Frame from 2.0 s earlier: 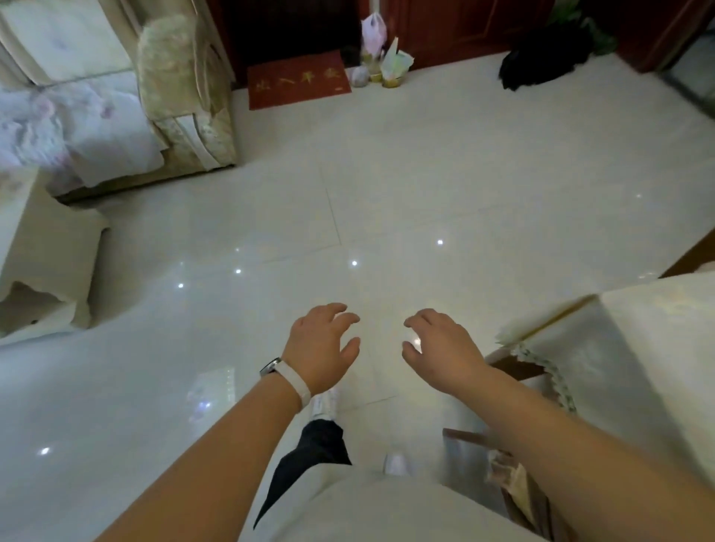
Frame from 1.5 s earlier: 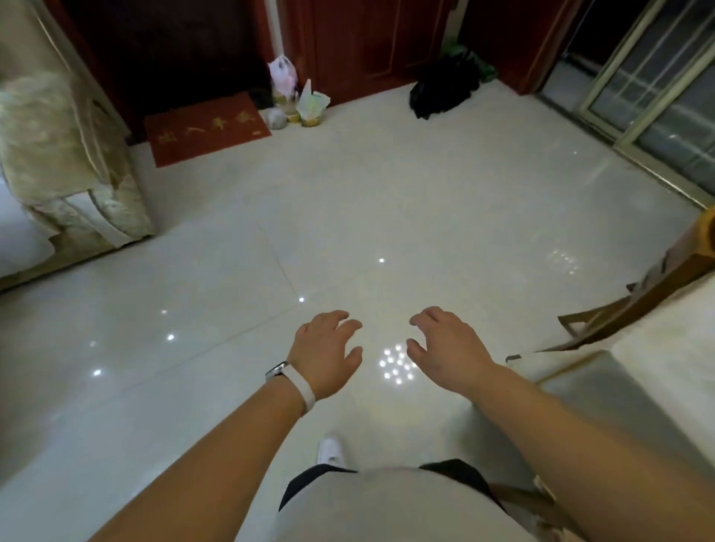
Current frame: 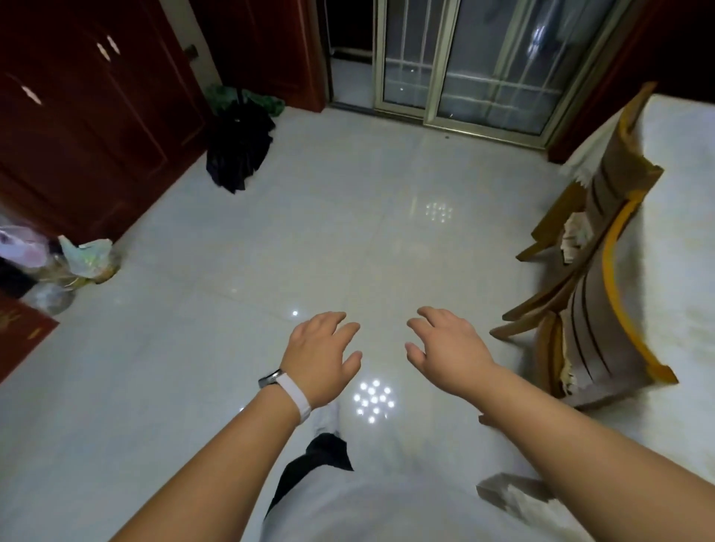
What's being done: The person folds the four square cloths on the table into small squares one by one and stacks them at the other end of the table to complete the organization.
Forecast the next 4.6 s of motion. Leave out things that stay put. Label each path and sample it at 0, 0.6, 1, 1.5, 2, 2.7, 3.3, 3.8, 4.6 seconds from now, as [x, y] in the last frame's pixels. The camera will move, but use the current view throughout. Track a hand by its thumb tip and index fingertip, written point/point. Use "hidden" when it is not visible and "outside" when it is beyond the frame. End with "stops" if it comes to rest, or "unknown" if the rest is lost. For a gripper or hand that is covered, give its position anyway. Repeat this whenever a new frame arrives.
left hand: [357, 353]/[354, 327] [323, 237]/[330, 228] [353, 206]/[359, 202] [436, 142]/[435, 142] [503, 125]/[503, 129] [523, 51]/[527, 61] [566, 37]/[565, 46] [649, 17]/[647, 28] [698, 9]/[705, 17]
right hand: [409, 343]/[410, 319] [361, 252]/[373, 244] [393, 223]/[403, 218] [466, 162]/[471, 161] [531, 140]/[537, 142] [534, 72]/[540, 82] [577, 53]/[580, 68] [659, 29]/[664, 35] [702, 24]/[710, 34]

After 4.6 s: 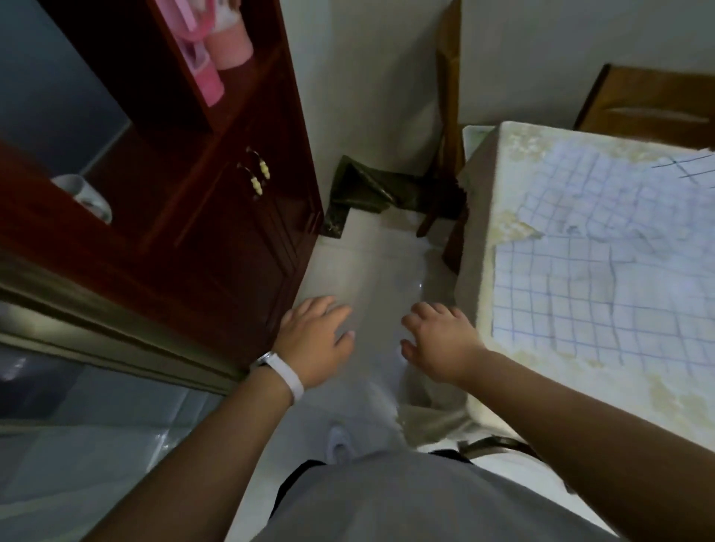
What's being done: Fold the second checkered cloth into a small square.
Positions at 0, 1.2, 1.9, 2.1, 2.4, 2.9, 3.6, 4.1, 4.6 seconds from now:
white checkered cloth: [603, 302] [603, 302] [603, 302] [603, 302] [603, 302] [598, 305] [619, 300] [609, 320] [580, 313]
left hand: [349, 335]/[345, 311] [457, 219]/[466, 210] [505, 237]/[521, 239] [504, 229]/[515, 236] [497, 237]/[517, 245] [499, 258]/[548, 250] [542, 230]/[549, 232] [546, 228]/[552, 232] [498, 227]/[497, 233]
right hand: [399, 340]/[404, 320] [486, 247]/[495, 246] [527, 278]/[536, 287] [520, 275]/[527, 287] [500, 264]/[512, 275] [483, 268]/[500, 277] [524, 291]/[536, 291] [515, 324]/[531, 323] [488, 333]/[503, 328]

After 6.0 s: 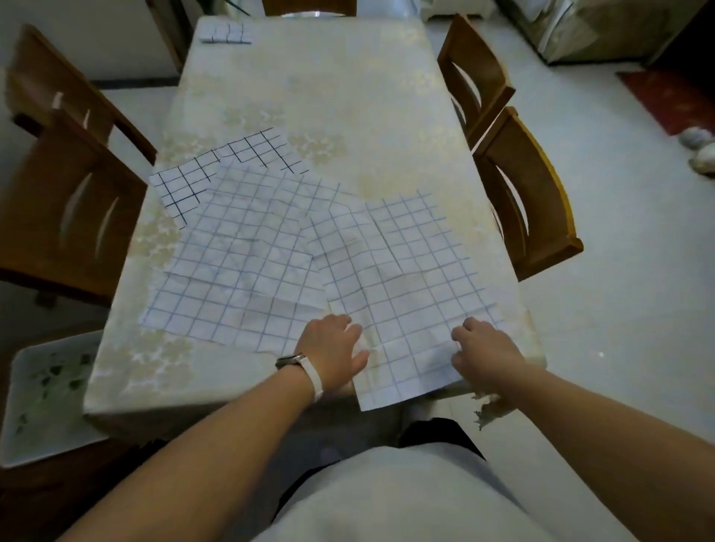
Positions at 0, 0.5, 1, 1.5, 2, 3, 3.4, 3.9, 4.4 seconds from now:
white checkered cloth: [402, 293] [402, 293] [402, 293] [403, 290] [404, 275] [416, 309] [422, 323] [425, 317] [437, 310]
left hand: [367, 350]/[357, 328] [354, 264]/[343, 254] [358, 223]/[342, 204] [354, 213]/[347, 210] [346, 186]/[342, 192] [379, 342]/[383, 336] [371, 386]/[383, 366] [392, 356]/[386, 356] [391, 273]/[385, 255]
right hand: [453, 350]/[453, 337] [414, 260]/[412, 249] [391, 221]/[389, 200] [380, 211]/[376, 201] [399, 179]/[397, 183] [471, 321]/[467, 311] [482, 359]/[471, 341] [482, 351]/[480, 347] [476, 256]/[477, 241]

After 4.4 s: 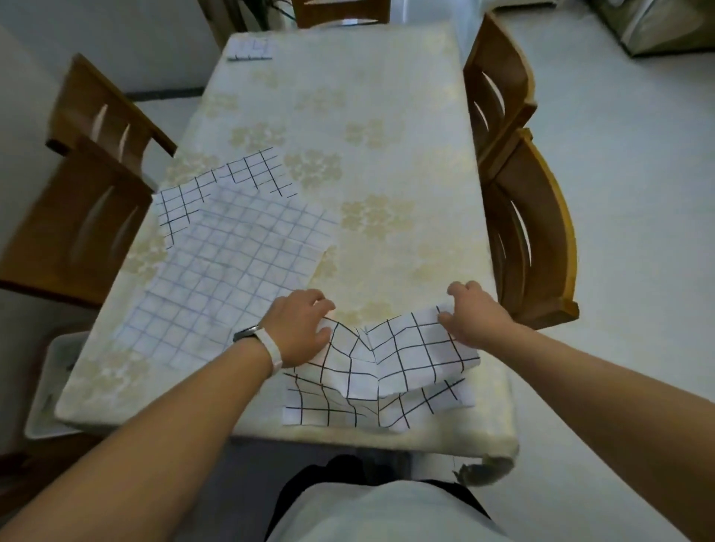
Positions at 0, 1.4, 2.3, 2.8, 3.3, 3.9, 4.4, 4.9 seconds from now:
white checkered cloth: [380, 370] [361, 330] [368, 306] [373, 305] [371, 307] [371, 307] [371, 307] [363, 305]
left hand: [332, 324]/[333, 301] [299, 279]/[292, 291] [306, 267]/[298, 276] [305, 268]/[293, 276] [317, 264]/[313, 263] [430, 261]/[436, 254] [427, 255]/[446, 253] [424, 251]/[439, 259]
right hand: [441, 310]/[450, 290] [433, 277]/[433, 269] [421, 239]/[430, 251] [429, 236]/[435, 247] [438, 247]/[444, 248] [440, 311]/[456, 307] [436, 311]/[466, 304] [441, 308]/[452, 296]

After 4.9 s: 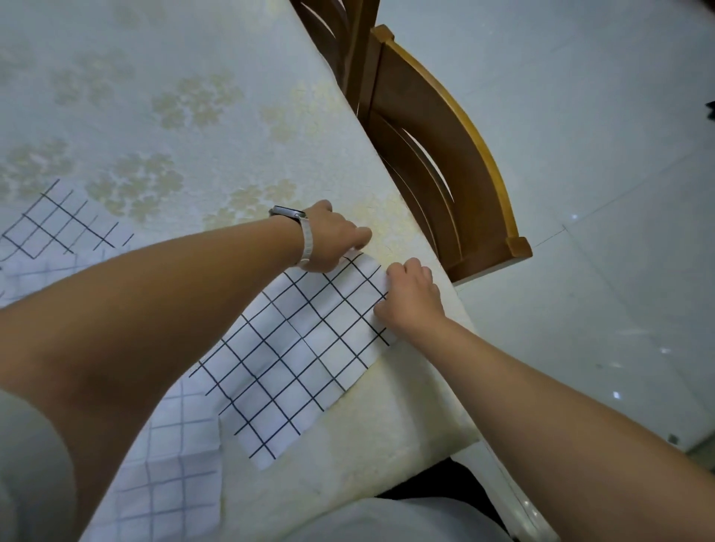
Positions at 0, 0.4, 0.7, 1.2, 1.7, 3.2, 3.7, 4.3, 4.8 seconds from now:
white checkered cloth: [295, 346] [294, 347] [285, 358] [235, 389] [266, 373] [257, 390] stops
left hand: [334, 246]/[355, 245] [325, 240]/[323, 247] [303, 242]/[301, 247] [200, 324]/[210, 321] [172, 382]/[186, 377] [303, 441]/[303, 408] [317, 436]/[284, 400] [291, 408]/[268, 368] [268, 379]/[229, 331]
right hand: [383, 300]/[388, 280] [394, 286]/[393, 290] [383, 292]/[387, 294] [266, 397]/[276, 388] [250, 447]/[248, 435] [350, 390]/[329, 375] [346, 408]/[319, 380] [312, 381]/[284, 358] [271, 357]/[239, 326]

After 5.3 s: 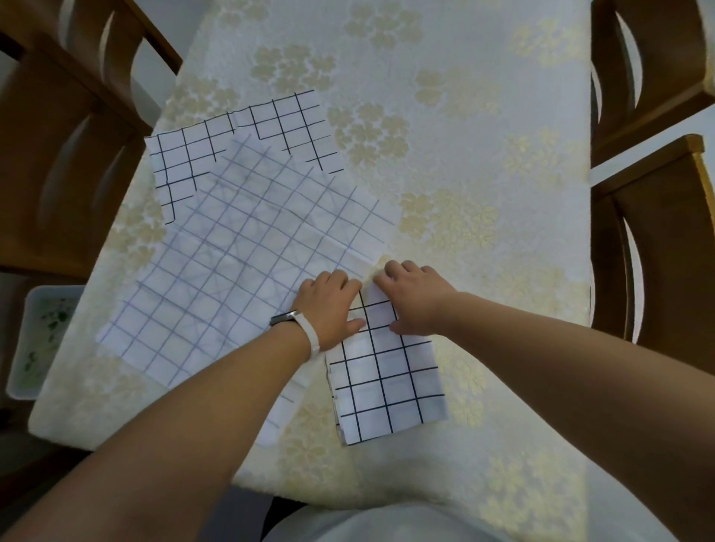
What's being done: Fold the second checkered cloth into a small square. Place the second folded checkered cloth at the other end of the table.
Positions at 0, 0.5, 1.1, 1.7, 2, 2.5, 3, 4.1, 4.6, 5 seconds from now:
white checkered cloth: [382, 367] [385, 366] [387, 391] [381, 383] [383, 383] [379, 382] [375, 391] [616, 521] outside outside
left hand: [365, 319]/[357, 285] [364, 303]/[361, 308] [361, 356]/[363, 356] [338, 419]/[341, 415] [363, 382]/[357, 367] [376, 368]/[366, 343] [354, 365]/[348, 363] [565, 478]/[566, 455] outside outside
right hand: [389, 324]/[379, 279] [401, 295]/[391, 283] [444, 348]/[438, 345] [446, 442]/[435, 424] [416, 396]/[420, 379] [406, 379]/[407, 342] [419, 385]/[426, 386] outside outside outside

